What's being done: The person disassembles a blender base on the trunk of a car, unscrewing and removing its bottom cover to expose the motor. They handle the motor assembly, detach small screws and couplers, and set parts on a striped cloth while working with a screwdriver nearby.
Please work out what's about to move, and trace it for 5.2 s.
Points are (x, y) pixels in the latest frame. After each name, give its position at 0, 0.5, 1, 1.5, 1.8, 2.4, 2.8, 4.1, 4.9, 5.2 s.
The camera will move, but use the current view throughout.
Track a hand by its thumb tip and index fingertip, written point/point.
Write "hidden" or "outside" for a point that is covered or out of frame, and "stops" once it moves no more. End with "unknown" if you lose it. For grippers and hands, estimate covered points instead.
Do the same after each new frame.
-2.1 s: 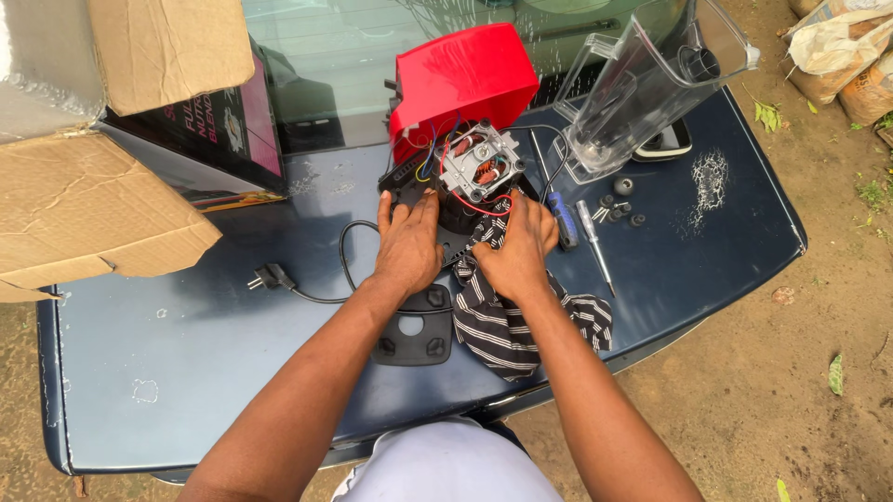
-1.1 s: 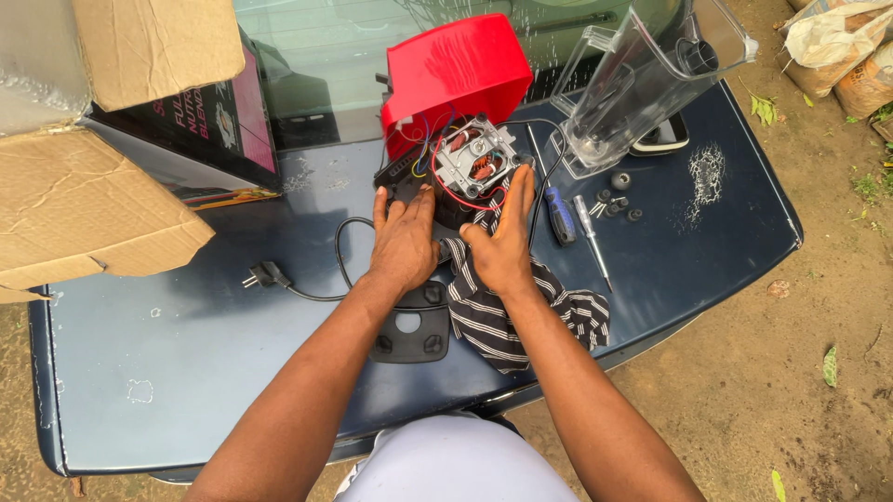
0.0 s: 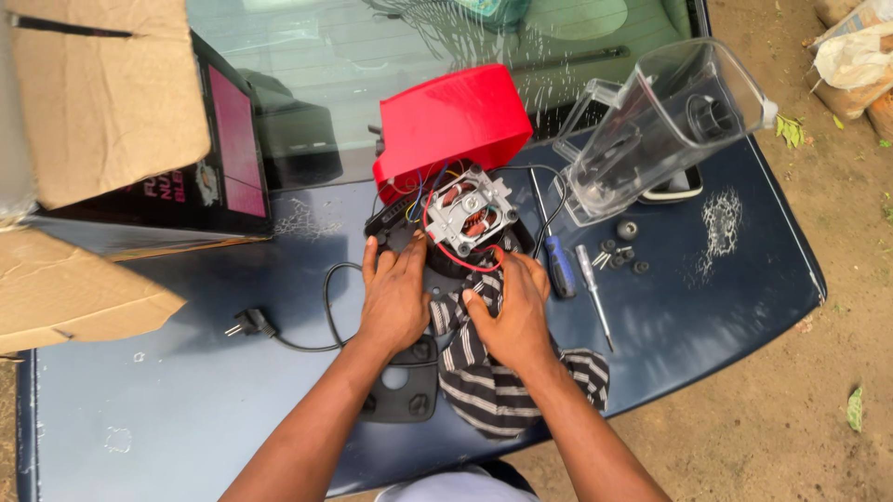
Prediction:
black and white striped cloth: (497, 374) (515, 294) (472, 273) (456, 293) (454, 303) (474, 340) (508, 339) (496, 331) (478, 325) (470, 317)
black blender base with exposed motor: (452, 237) (473, 197) (449, 195) (435, 212) (430, 221) (442, 234) (455, 241) (449, 234) (436, 227) (431, 223)
left hand: (424, 296)/(419, 235) (448, 239)/(445, 203) (430, 228)/(422, 201) (421, 242)/(407, 220) (420, 253)/(405, 229) (435, 267)/(418, 246) (446, 272)/(429, 248) (425, 267)/(419, 241) (423, 296)/(367, 224) (410, 277)/(367, 221)
right hand: (469, 294)/(497, 252) (491, 244)/(507, 208) (462, 238)/(462, 213) (448, 260)/(447, 232) (447, 270)/(459, 238) (467, 292)/(458, 265) (508, 287)/(498, 265) (485, 278)/(463, 262) (429, 295)/(418, 258) (411, 305)/(406, 250)

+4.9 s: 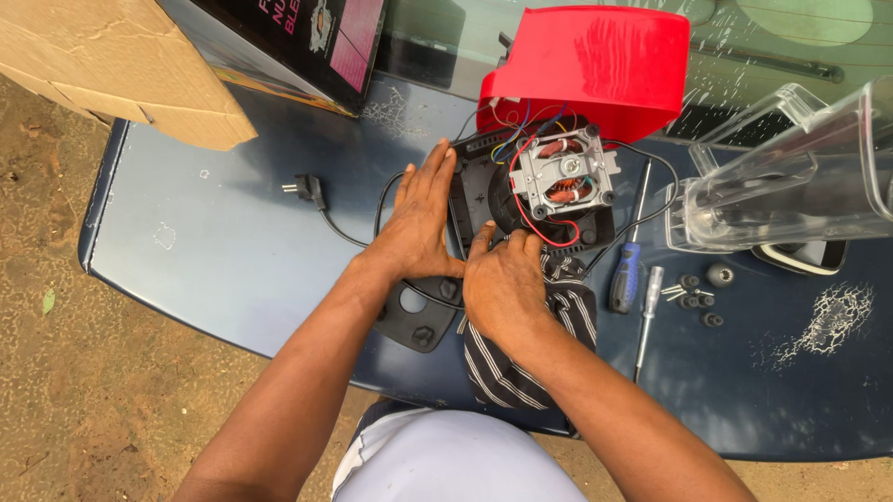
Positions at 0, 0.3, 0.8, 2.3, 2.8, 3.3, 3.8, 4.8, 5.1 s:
black and white striped cloth: (527, 349) (522, 334) (505, 318) (491, 317) (503, 323) (512, 327) (510, 323) stops
black blender base with exposed motor: (537, 192) (532, 182) (526, 174) (532, 178) (541, 183) (554, 189) (554, 185) (545, 178) (547, 179)
left hand: (474, 275)/(447, 145) (470, 242)/(449, 142) (452, 230)/(449, 153) (458, 246)/(452, 146) (473, 240)/(458, 149) (480, 248)/(477, 152) (480, 257)/(470, 154) (479, 246)/(462, 149) (478, 256)/(467, 150)
right hand: (483, 278)/(492, 222) (453, 278)/(481, 205) (429, 269)/(463, 185) (435, 194)/(473, 175) (444, 262)/(486, 189) (458, 249)/(497, 174) (462, 227)/(491, 179) (464, 233)/(492, 178) (476, 234)/(491, 182)

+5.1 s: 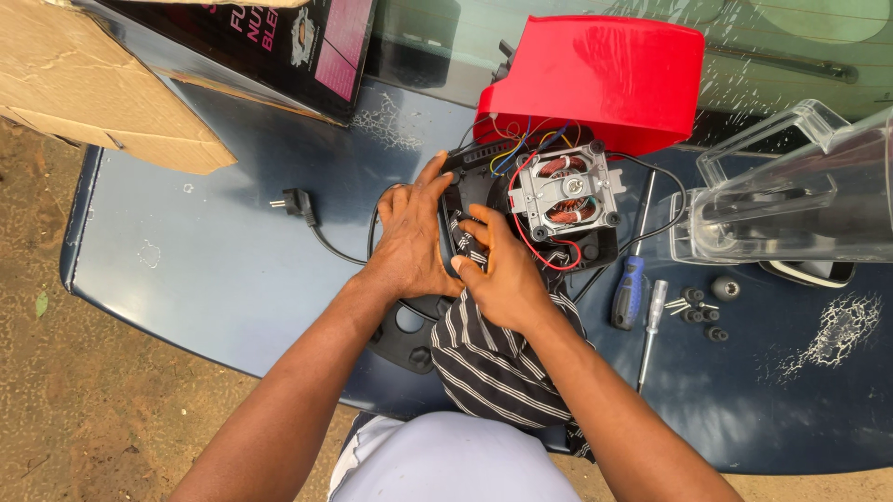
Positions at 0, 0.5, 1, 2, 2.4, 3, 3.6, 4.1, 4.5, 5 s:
black and white striped cloth: (495, 360) (497, 359) (496, 369) (505, 367) (503, 361) (499, 365) (499, 379) (464, 465) (381, 402) (408, 369)
black blender base with exposed motor: (537, 209) (540, 206) (537, 208) (542, 210) (541, 213) (542, 211) (536, 218) (536, 218) (536, 218) (523, 221)
left hand: (462, 289)/(446, 173) (463, 267)/(453, 174) (461, 281)/(444, 172) (477, 296)/(457, 175) (468, 296)/(454, 177) (473, 297)/(455, 178) (457, 294)/(432, 187) (421, 366)/(412, 345) (286, 233)/(286, 245) (407, 179)/(406, 185)
right hand: (458, 267)/(476, 207) (436, 275)/(472, 215) (443, 302)/(474, 250) (473, 297)/(479, 219) (484, 281)/(483, 220) (483, 288)/(488, 224) (497, 292)/(492, 271) (422, 357)/(428, 338) (387, 372)/(395, 333) (490, 316)/(500, 300)

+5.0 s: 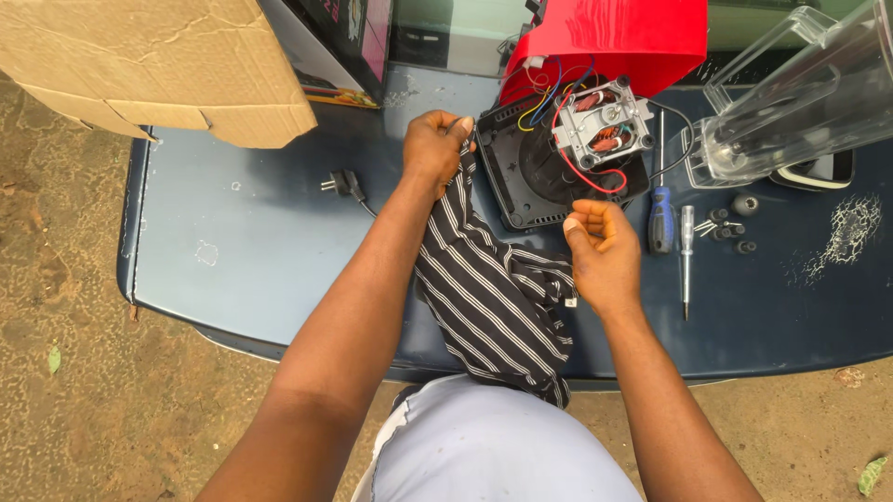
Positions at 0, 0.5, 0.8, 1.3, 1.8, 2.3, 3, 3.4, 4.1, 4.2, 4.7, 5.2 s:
black and white striped cloth: (491, 296) (494, 280) (496, 278) (503, 271) (509, 269) (507, 270) (502, 263) (498, 261) (496, 266) (495, 266) (505, 280) (504, 294)
left hand: (471, 119)/(468, 127) (478, 112)/(468, 114) (478, 114)/(474, 114) (486, 121)/(483, 109) (490, 111)/(489, 102) (491, 135)/(492, 125) (488, 111)/(484, 109) (492, 125)/(488, 120) (484, 115)/(479, 112) (486, 117)/(483, 113) (504, 171)/(500, 166) (510, 200)/(506, 192)
right hand: (568, 222)/(574, 208) (569, 217)/(577, 201) (568, 216)/(575, 199) (569, 216)/(577, 190) (562, 211)/(566, 190) (560, 208)/(566, 188) (560, 205)/(565, 185) (558, 205)/(562, 184) (557, 213)/(560, 191) stops

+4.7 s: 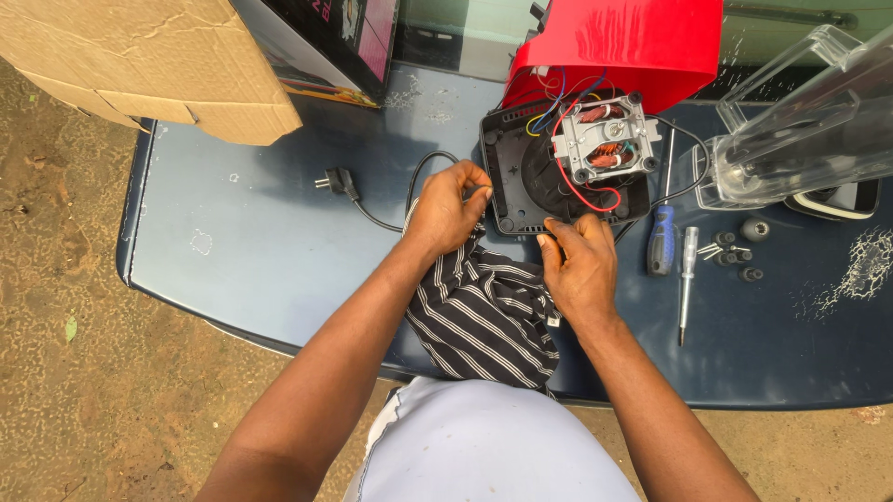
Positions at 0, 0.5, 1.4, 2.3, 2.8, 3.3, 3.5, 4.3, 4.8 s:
black and white striped cloth: (481, 307) (479, 322) (484, 327) (475, 316) (471, 302) (461, 298) (452, 293) (457, 278) (463, 255)
left hand: (488, 192)/(485, 186) (492, 223)/(488, 214) (493, 212)/(489, 208) (478, 192)/(478, 191) (474, 189)/(463, 185) (439, 196)/(418, 159) (421, 192)/(399, 156) (430, 107)/(417, 105) (484, 99)/(470, 88)
right hand: (541, 240)/(548, 218) (536, 243)/(545, 221) (540, 245)/(549, 223) (538, 247)/(549, 227) (535, 244)/(546, 221) (455, 200)/(483, 108) (445, 188)/(470, 129) (491, 194)/(495, 187) (507, 220)/(510, 202)

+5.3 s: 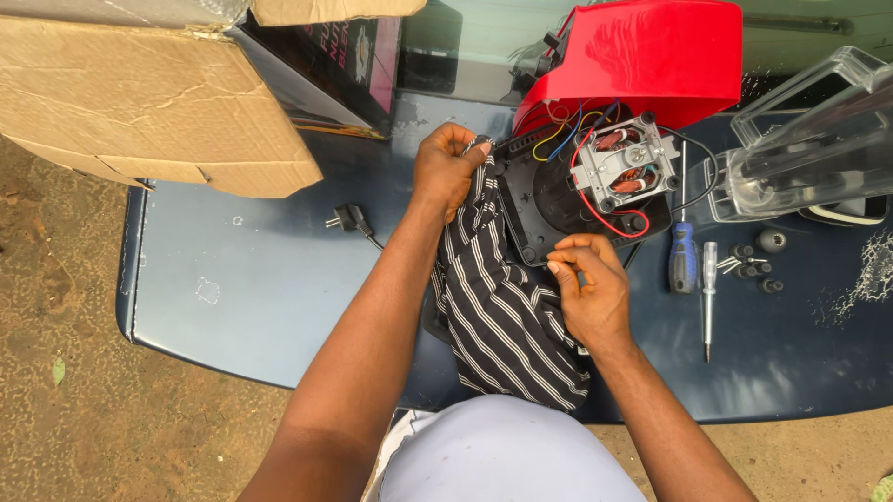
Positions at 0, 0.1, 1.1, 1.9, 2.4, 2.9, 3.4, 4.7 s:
black and white striped cloth: (502, 300) (502, 305) (510, 306) (504, 306) (512, 331) (523, 372) (594, 371) (591, 382)
black blender base with exposed motor: (587, 184) (588, 185) (591, 186) (595, 191) (596, 199) (605, 217) (623, 219) (611, 217)
left hand: (490, 146)/(480, 143) (488, 150)/(479, 149) (489, 159)/(480, 158) (493, 152)/(483, 150) (504, 204)/(492, 201) (551, 299)/(537, 284) (633, 357)/(613, 295) (539, 299)/(532, 192)
right hand: (554, 263)/(553, 257) (555, 264)/(555, 258) (558, 266)/(559, 260) (559, 274)/(561, 268) (559, 279)/(561, 273) (576, 305)/(583, 292) (701, 312)/(707, 308) (684, 272)/(697, 265)

